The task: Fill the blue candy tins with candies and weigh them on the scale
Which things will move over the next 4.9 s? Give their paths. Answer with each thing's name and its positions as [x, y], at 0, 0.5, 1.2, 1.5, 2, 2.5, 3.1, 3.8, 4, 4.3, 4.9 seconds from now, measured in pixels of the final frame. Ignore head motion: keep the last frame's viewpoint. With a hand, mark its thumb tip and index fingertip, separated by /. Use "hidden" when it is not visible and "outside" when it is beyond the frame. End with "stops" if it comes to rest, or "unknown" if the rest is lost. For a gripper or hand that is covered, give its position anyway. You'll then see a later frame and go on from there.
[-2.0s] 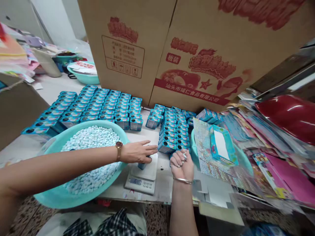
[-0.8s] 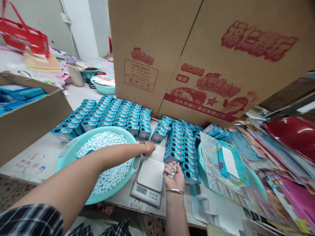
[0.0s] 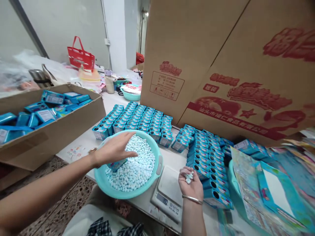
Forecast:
blue candy tin: [117, 164] [158, 149] [180, 175] [180, 175] [180, 175] [182, 171] [182, 174] [183, 174] [183, 175] [179, 175] [182, 175]
left hand: [139, 155]/[140, 135] [159, 154]/[159, 142] [162, 159]/[151, 131] [146, 163]/[139, 143] [180, 181]/[176, 154] [184, 179]/[185, 162] [186, 178]/[182, 160] [172, 175]/[174, 165] [176, 180]/[179, 169] [179, 181]/[181, 170] [170, 171]/[173, 160]
right hand: [190, 168]/[193, 169] [208, 178]/[210, 182] [227, 184]/[225, 189] [222, 174]/[219, 177] [214, 157]/[207, 160] [202, 154]/[195, 158] [213, 159]/[209, 163] [214, 165]/[207, 167] [192, 165]/[189, 168] [181, 168]/[181, 167] [228, 190]/[224, 194]

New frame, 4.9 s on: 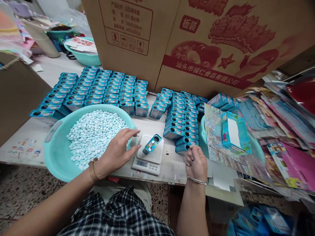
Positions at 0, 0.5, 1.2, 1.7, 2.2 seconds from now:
blue candy tin: [152, 144] [153, 143] [154, 144] [158, 119] [155, 116]
left hand: [139, 145]/[142, 131] [153, 147]/[158, 135] [155, 125]/[164, 124] [157, 123]/[157, 117] [139, 107]/[137, 89]
right hand: [195, 145]/[192, 148] [190, 148]/[186, 151] [193, 152]/[187, 154] [190, 153]/[184, 155] [185, 156]/[180, 158]

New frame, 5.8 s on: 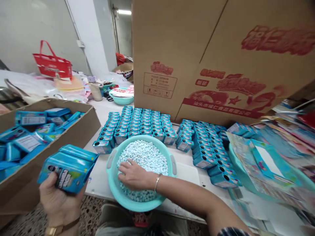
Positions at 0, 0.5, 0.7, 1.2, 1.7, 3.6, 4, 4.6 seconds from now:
blue candy tin: [63, 174] [124, 159] [133, 162] [136, 163] [135, 161] [136, 164] [135, 162] [135, 158]
blue candy tin: [79, 157] [128, 153] [135, 155] [136, 155] [134, 153] [135, 158] [135, 155] [135, 151]
left hand: [60, 166]/[68, 161] [125, 163]/[124, 153] [131, 169]/[133, 157] [136, 167]/[136, 154] [140, 163]/[132, 149] [137, 169]/[134, 155] unknown
right hand: [121, 180]/[121, 180] [134, 170]/[134, 170] [151, 156]/[150, 152] [145, 146]/[144, 148] [145, 137]/[144, 141] unknown

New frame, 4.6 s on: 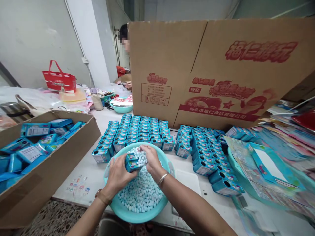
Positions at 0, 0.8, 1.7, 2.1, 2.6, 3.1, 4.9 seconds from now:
blue candy tin: [133, 165] [135, 169] [124, 198] [120, 189] [136, 179] [149, 174] [196, 182]
blue candy tin: [132, 157] [135, 159] [128, 182] [124, 173] [138, 168] [151, 162] hidden
left hand: [136, 168]/[130, 155] [140, 174]/[135, 157] [126, 204]/[128, 173] [124, 195]/[119, 163] [138, 185]/[138, 165] [155, 181]/[154, 162] unknown
right hand: [140, 145]/[141, 148] [148, 148]/[145, 150] [142, 167]/[140, 158] [140, 176]/[140, 179] [156, 147]/[155, 149] [177, 147]/[181, 152] [231, 178]/[235, 183]

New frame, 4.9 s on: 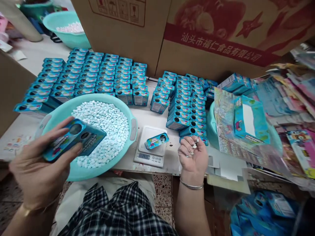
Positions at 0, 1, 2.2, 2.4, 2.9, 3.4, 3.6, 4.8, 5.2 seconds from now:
blue candy tin: hidden [103, 130] [94, 128] [88, 131] stops
right hand: [196, 138]/[198, 142] [181, 118]/[176, 123] [193, 130]/[191, 132] [197, 134]/[195, 136] [198, 141]/[197, 141] [192, 141]/[185, 143] [164, 148]/[160, 138] [154, 150]/[150, 140] [148, 148]/[149, 147]

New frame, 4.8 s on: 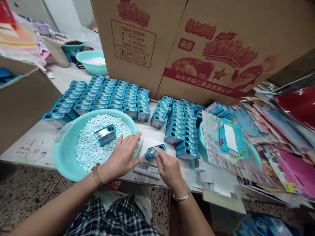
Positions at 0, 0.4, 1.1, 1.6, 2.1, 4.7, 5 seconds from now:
blue candy tin: [155, 151] [156, 151] [156, 151] [156, 151] [160, 149] [158, 124] [158, 124]
left hand: [140, 157]/[143, 134] [143, 159]/[147, 137] [150, 155]/[152, 133] [155, 138]/[167, 134] [160, 142]/[161, 145] unknown
right hand: [155, 157]/[152, 148] [150, 155]/[150, 155] [203, 151]/[197, 156] [196, 167]/[196, 165] [196, 167]/[194, 168] [130, 129]/[125, 131] [184, 132]/[179, 133]

